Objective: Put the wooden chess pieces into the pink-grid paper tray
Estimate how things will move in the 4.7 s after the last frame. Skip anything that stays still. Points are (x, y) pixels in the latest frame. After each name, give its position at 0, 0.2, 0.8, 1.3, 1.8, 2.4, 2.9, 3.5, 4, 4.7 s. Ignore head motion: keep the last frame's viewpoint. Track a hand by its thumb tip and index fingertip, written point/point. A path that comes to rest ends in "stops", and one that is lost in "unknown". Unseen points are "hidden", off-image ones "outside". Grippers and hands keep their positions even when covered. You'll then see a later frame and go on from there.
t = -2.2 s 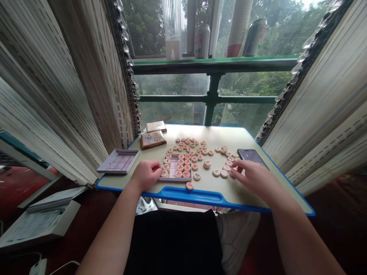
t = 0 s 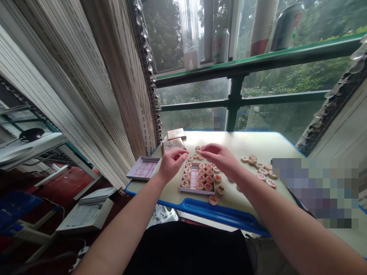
round wooden chess piece with black character: (199, 152) (200, 151) (197, 152) (198, 151) (190, 157) (196, 165) (196, 168) stops
round wooden chess piece with black character: (220, 190) (220, 190) (220, 190) (220, 190) (220, 190) (220, 190) (220, 190) (220, 190) (219, 192) (202, 173)
left hand: (187, 154)/(188, 152) (189, 142)/(190, 145) (195, 153)/(199, 150) (198, 156)/(198, 148) (194, 162)/(196, 156) (195, 169)/(197, 164) (197, 169)/(197, 166) (195, 165)/(196, 167) (192, 158)/(193, 159) (189, 157)/(192, 158)
right hand: (198, 152)/(200, 153) (198, 151)/(200, 152) (198, 153)/(198, 153) (198, 153)/(198, 149) (231, 135)/(231, 134) (247, 135)/(248, 139) (246, 135)/(250, 140) (261, 129)/(264, 134) (221, 188)/(226, 186) (202, 174)/(204, 174)

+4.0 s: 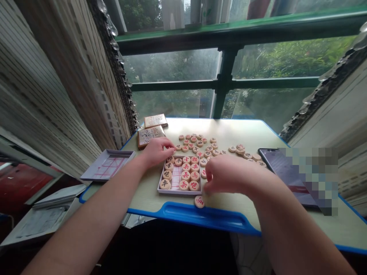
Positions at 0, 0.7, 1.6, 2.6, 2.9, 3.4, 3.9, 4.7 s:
round wooden chess piece with black character: (205, 189) (185, 168) (179, 148) (178, 158) (178, 160) (178, 160) (178, 161) (176, 171)
left hand: (174, 149)/(175, 151) (170, 148)/(174, 149) (177, 150)/(179, 146) (176, 158)/(176, 156) (177, 161)/(178, 158) (179, 161)/(176, 159) (178, 161)/(177, 155) (168, 148)/(170, 149)
right hand: (208, 185)/(214, 184) (186, 171)/(188, 170) (177, 146)/(181, 147) (201, 135)/(200, 140) (198, 144)/(195, 147) (192, 147)/(199, 151) (190, 146)/(194, 146) (182, 164)/(174, 165)

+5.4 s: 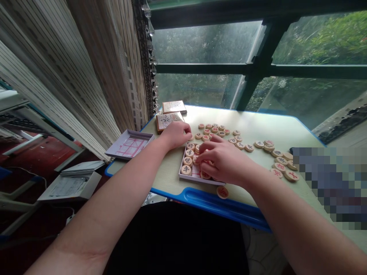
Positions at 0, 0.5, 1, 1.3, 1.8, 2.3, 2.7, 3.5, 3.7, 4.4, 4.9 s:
round wooden chess piece with black character: (226, 154) (226, 154) (226, 154) (226, 154) (226, 154) (226, 154) (226, 154) (226, 152) (221, 146) (198, 157) (198, 158)
left hand: (189, 133)/(189, 135) (189, 132)/(190, 133) (199, 136)/(199, 141) (200, 136)/(199, 141) (197, 128)/(194, 137) (194, 130)/(192, 135) (194, 132)/(195, 132) (194, 138)/(194, 132) stops
right hand: (201, 162)/(197, 167) (203, 152)/(199, 154) (242, 141)/(235, 138) (234, 141)/(227, 140) (222, 142)/(222, 143) (240, 147)/(238, 144) (238, 159)/(236, 155) (228, 155)/(228, 156) (220, 144)/(222, 147) (201, 150)/(207, 154) (198, 149)/(206, 160)

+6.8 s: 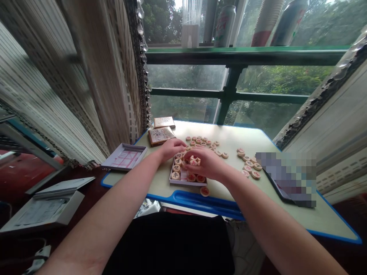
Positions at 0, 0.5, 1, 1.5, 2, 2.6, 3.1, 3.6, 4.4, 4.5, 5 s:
right hand: (188, 163)/(186, 158) (182, 171)/(184, 171) (183, 171)/(184, 171) (182, 171)/(184, 173) (187, 175)/(186, 176) (238, 141)/(234, 139) (225, 156)/(223, 152) (212, 145)/(210, 146) (215, 147)/(213, 147) (214, 146)/(212, 148) (215, 141)/(216, 139)

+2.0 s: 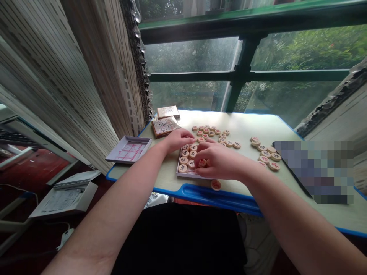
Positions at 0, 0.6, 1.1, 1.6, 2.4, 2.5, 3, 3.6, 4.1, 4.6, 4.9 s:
round wooden chess piece with black character: hidden (232, 133) (232, 133) (232, 133) (227, 136) (226, 137) (233, 129) (203, 142) (196, 147) (192, 165) (190, 166)
left hand: (196, 141)/(195, 140) (196, 140)/(194, 141) (194, 136)/(193, 137) stops
right hand: (197, 168)/(196, 169) (254, 128)/(250, 126) (238, 145)/(235, 142) (223, 134)/(220, 135) (226, 136)/(223, 137) (225, 136)/(222, 137) (227, 129)/(227, 127) (195, 145)/(200, 143) (196, 149)/(189, 142) (193, 165)/(191, 160) (191, 165)/(189, 166)

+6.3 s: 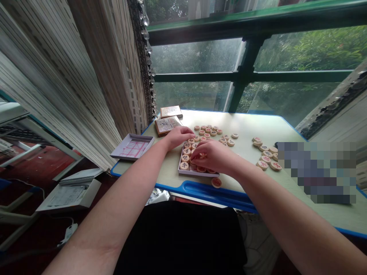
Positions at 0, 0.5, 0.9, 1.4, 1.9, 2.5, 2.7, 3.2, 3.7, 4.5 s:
right hand: (194, 160)/(191, 161) (222, 132)/(218, 133) (235, 137)/(232, 134) (198, 169)/(192, 163) (199, 168)/(193, 172) (203, 156)/(195, 159) (199, 164)/(191, 168) (199, 165)/(192, 171) (235, 128)/(227, 126) (224, 136)/(226, 139)

